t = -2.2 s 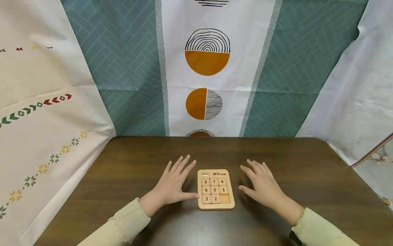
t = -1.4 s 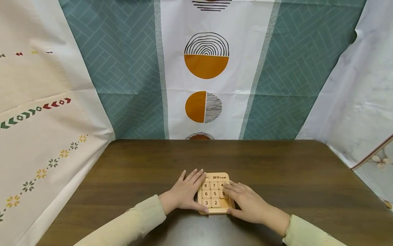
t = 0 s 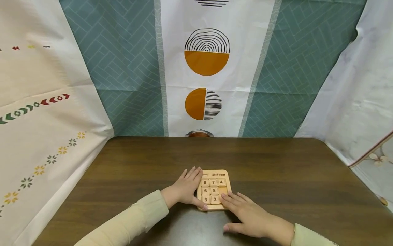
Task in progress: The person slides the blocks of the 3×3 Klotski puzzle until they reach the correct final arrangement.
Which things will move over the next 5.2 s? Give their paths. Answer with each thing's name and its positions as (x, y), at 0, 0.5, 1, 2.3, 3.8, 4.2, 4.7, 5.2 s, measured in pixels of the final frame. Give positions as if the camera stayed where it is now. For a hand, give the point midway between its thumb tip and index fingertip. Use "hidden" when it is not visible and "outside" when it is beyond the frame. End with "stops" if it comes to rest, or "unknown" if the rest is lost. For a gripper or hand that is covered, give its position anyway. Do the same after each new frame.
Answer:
wooden number tile 7: (213, 182) (213, 182) (213, 182) hidden (221, 182) stops
wooden number tile 8: (205, 182) (205, 182) (205, 182) (205, 182) (205, 182) (206, 183) (213, 182) (213, 182)
right hand: (219, 213) (218, 192) (218, 196) unknown

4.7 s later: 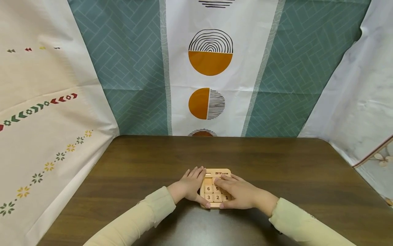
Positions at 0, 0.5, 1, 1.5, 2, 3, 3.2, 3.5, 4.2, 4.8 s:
wooden number tile 1: (227, 198) hidden hidden hidden hidden hidden hidden (227, 197) (217, 197) (217, 197)
wooden number tile 2: (217, 197) (217, 197) (217, 197) hidden hidden (209, 197) stops
wooden number tile 3: (208, 197) (208, 197) (208, 197) (208, 197) (208, 190) stops
wooden number tile 6: (208, 189) (209, 189) (208, 181) stops
right hand: (215, 195) (208, 205) (207, 196) (209, 216) (209, 207) (213, 218) (219, 218) (227, 217) (220, 212) (226, 210)

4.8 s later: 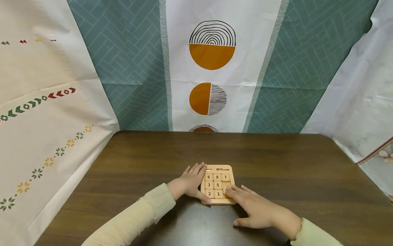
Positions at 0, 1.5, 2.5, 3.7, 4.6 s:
wooden number tile 6: (209, 177) (209, 177) (209, 177) (213, 177) (217, 177)

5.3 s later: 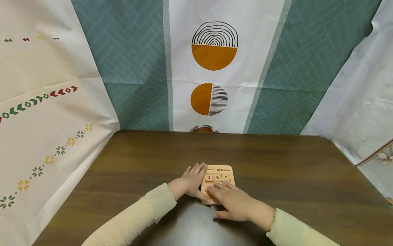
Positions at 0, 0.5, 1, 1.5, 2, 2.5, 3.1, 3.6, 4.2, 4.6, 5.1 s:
wooden number tile 1: (218, 194) (218, 194) (211, 194) stops
wooden number tile 4: hidden hidden hidden (227, 195) (222, 194) (226, 194) (219, 194) stops
wooden number tile 5: hidden (227, 185) (227, 185) (227, 185) (227, 185) (227, 185) (227, 185) (226, 187) (227, 194) stops
right hand: (208, 203) (215, 211) (210, 214) (223, 215) (217, 212) (225, 209) (218, 210) (223, 200) (226, 210) (223, 190) (224, 196)

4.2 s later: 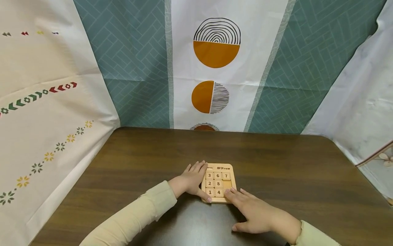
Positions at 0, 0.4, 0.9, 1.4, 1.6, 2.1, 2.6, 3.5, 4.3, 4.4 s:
wooden number tile 2: (210, 184) (210, 184) (210, 184) (210, 184) (210, 184) (210, 184) (210, 184) (210, 184) (210, 177) (209, 176)
wooden number tile 3: (209, 176) (209, 176) (209, 176) (209, 176) (209, 176) (209, 176) (209, 176) (218, 176) stops
wooden number tile 6: (218, 176) (218, 176) (218, 176) (218, 176) (218, 176) (226, 176) stops
wooden number tile 7: (226, 176) (226, 177) (227, 184) stops
right hand: (226, 209) (224, 189) (225, 195) (220, 190) (216, 188) (224, 186) (222, 186) (217, 190) (208, 192) (208, 192)

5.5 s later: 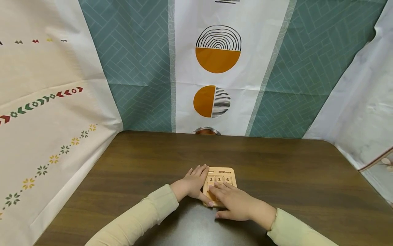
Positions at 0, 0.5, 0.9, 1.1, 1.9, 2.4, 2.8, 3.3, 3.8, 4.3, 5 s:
wooden number tile 4: hidden (219, 196) (212, 195) stops
wooden number tile 6: (227, 180) (227, 180) (227, 180) (227, 180) (227, 180) (227, 180) (227, 180) (227, 180) (228, 182) (228, 187) (228, 188)
wooden number tile 7: (229, 188) (229, 188) (229, 188) (229, 188) (229, 188) (229, 188) (230, 195) stops
right hand: (210, 202) (217, 212) (211, 213) (215, 215) (220, 218) (224, 206) (227, 212) (225, 200) (223, 196) (222, 201) (223, 193)

